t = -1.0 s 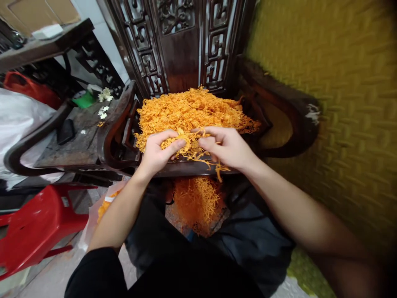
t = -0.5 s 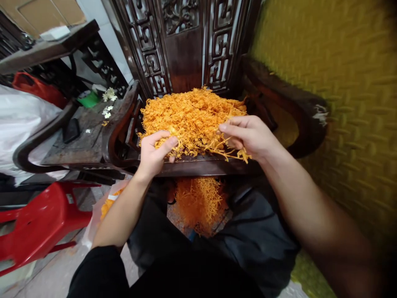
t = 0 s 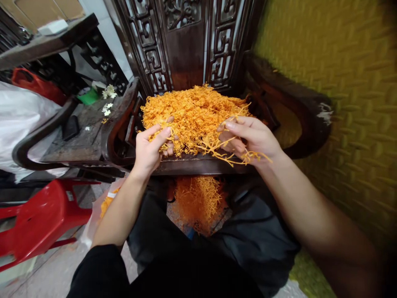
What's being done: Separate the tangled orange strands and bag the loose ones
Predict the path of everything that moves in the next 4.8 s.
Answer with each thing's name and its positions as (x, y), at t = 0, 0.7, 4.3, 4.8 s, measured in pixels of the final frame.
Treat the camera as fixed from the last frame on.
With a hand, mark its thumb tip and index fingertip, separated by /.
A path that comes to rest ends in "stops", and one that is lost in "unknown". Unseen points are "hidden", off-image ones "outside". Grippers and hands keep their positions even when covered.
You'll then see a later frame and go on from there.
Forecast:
orange branching plastic sprig: (228, 152) (237, 146) hidden hidden
orange branching plastic sprig: hidden hidden outside (179, 134)
left hand: (172, 128)/(175, 123) (186, 138)/(187, 135) unknown
right hand: (225, 125)/(225, 133) (231, 118)/(234, 130) (158, 17)/(174, 39) (192, 124)/(191, 111)

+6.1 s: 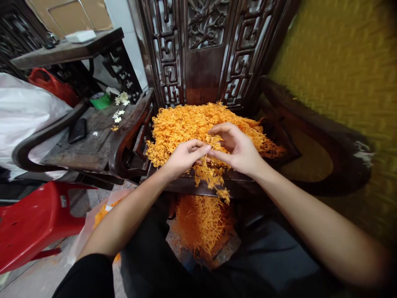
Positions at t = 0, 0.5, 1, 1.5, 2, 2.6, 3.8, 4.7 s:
orange branching plastic sprig: (209, 170) (194, 172) (188, 176) (186, 169) (201, 173) (200, 164) (188, 158) (205, 186)
left hand: (212, 148)/(209, 153) (210, 149)/(204, 154) (193, 149)/(193, 153) (177, 134)/(171, 139) (209, 148)/(198, 150) (196, 134)/(189, 137) (179, 123)/(176, 130) (201, 143)/(192, 141)
right hand: (208, 152)/(210, 135) (209, 144)/(208, 142) (230, 141)/(228, 137) (206, 162)/(218, 172) (204, 157)/(219, 169) (230, 157)/(216, 163) (202, 172)/(206, 177) (235, 134)/(245, 136)

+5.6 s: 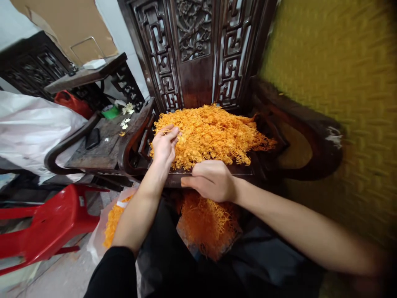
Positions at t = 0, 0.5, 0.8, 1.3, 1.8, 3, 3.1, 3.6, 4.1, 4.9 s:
orange branching plastic sprig: (183, 153) (188, 161) (187, 147) (192, 153) (201, 159) (194, 162) (186, 158) (176, 156) (168, 151) (174, 152)
left hand: (179, 129)/(173, 127) (177, 130)/(169, 128) (174, 133)/(170, 126) (195, 136)/(187, 127) (212, 144)/(206, 146) (191, 133)/(184, 135) (176, 131)/(172, 134) (182, 130)/(175, 134) (165, 128)/(162, 131) (162, 117)/(161, 125)
right hand: (185, 178)/(189, 179) (187, 181)/(188, 182) (220, 126)/(216, 122) (202, 133)/(206, 139) (213, 123)/(215, 134) (211, 135)/(214, 140) (224, 124)/(227, 131) (185, 153)/(188, 145) (203, 155)/(208, 156) (187, 169)/(193, 173)

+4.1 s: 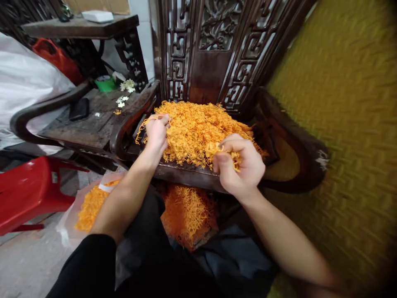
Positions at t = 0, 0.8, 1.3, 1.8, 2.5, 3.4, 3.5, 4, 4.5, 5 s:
orange branching plastic sprig: (167, 141) (174, 143) (191, 141) (173, 140) (184, 142) (201, 159) (201, 159) (195, 181) (198, 166) (202, 161)
left hand: (169, 115)/(166, 117) (170, 102)/(166, 111) (201, 118)/(194, 120) (173, 101)/(167, 110) (181, 105)/(177, 113) (193, 123)/(183, 129) (194, 125)/(183, 129) (186, 118)/(178, 126) (177, 106)/(177, 121) (209, 129)/(199, 129)
right hand: (213, 152)/(218, 154) (190, 163)/(193, 168) (201, 138)/(203, 151) (186, 162)/(193, 175) (187, 167)/(192, 176) (201, 152)/(197, 145) (206, 148)/(203, 148) (243, 118)/(244, 123) (217, 134)/(217, 147) (222, 131)/(229, 139)

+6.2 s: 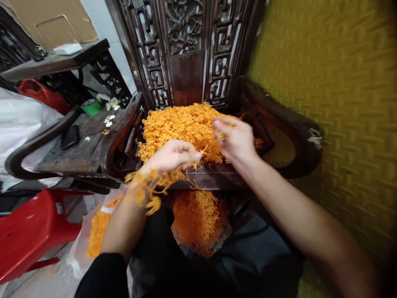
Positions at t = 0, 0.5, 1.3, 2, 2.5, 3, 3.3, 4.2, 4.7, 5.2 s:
orange branching plastic sprig: (158, 180) (190, 167) (164, 177) (189, 155) (186, 163) (186, 151) (192, 158) (188, 156) (191, 153) (193, 164)
left hand: (208, 155)/(190, 164) (181, 131)/(180, 137) (195, 145)/(185, 148) (182, 132)/(179, 135) (168, 131)/(167, 133) (182, 134)/(182, 137) (199, 148)/(188, 136) (197, 151)/(183, 136) (195, 145)/(186, 138) (202, 158)/(192, 141)
right hand: (216, 119)/(218, 119) (209, 136)/(215, 129) (222, 123)/(220, 128) (197, 145)/(195, 142) (197, 165)/(182, 158) (195, 149)/(196, 149) (201, 134)/(205, 138) (215, 125)/(220, 132) (217, 137)/(211, 129) (237, 119)/(240, 127)

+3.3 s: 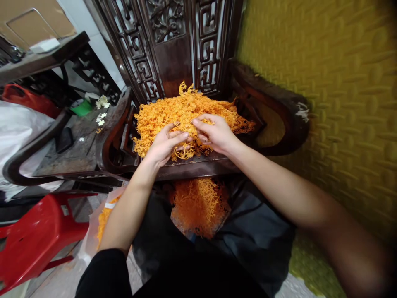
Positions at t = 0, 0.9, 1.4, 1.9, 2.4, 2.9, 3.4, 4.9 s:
orange branching plastic sprig: (184, 145) (180, 143) (183, 140) (186, 151) (182, 145) (192, 146) (195, 147) (188, 154)
left hand: (190, 134)/(179, 124) (188, 137)/(174, 124) (186, 131)/(177, 126) (193, 143)/(183, 128) (186, 135)/(174, 122) (189, 143)/(184, 134) (201, 130)/(190, 122) (201, 143)/(195, 155)
right hand: (190, 119)/(196, 123) (204, 111)/(210, 117) (207, 121)/(201, 114) (224, 101)/(228, 108) (209, 121)/(209, 121) (207, 112)/(211, 119) (196, 123)/(202, 129) (202, 132)/(202, 128)

